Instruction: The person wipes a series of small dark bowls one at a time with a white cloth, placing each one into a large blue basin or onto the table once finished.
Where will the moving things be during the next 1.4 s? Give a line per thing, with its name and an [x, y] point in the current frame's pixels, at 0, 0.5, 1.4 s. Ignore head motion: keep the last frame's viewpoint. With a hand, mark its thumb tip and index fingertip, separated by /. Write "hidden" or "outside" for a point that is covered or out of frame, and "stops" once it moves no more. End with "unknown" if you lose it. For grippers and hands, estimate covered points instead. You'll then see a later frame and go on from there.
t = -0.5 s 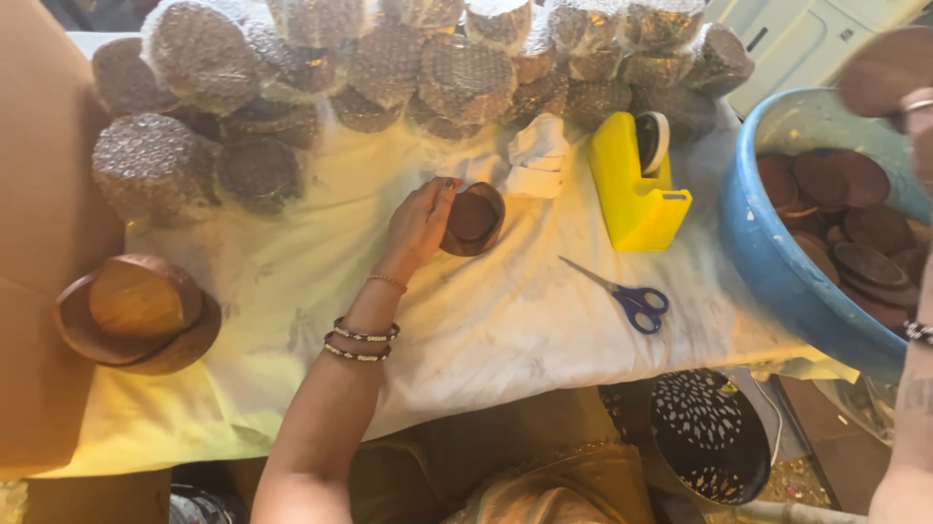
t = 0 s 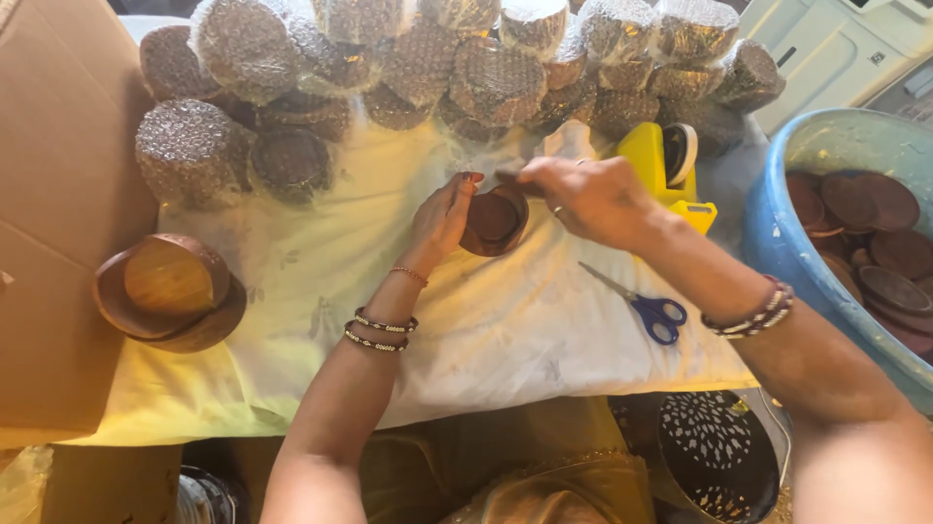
dark brown wooden disc: [518, 180] [492, 214] [497, 215]
right hand: [553, 194]/[534, 172] [509, 192]/[494, 158] [526, 197]/[518, 184]

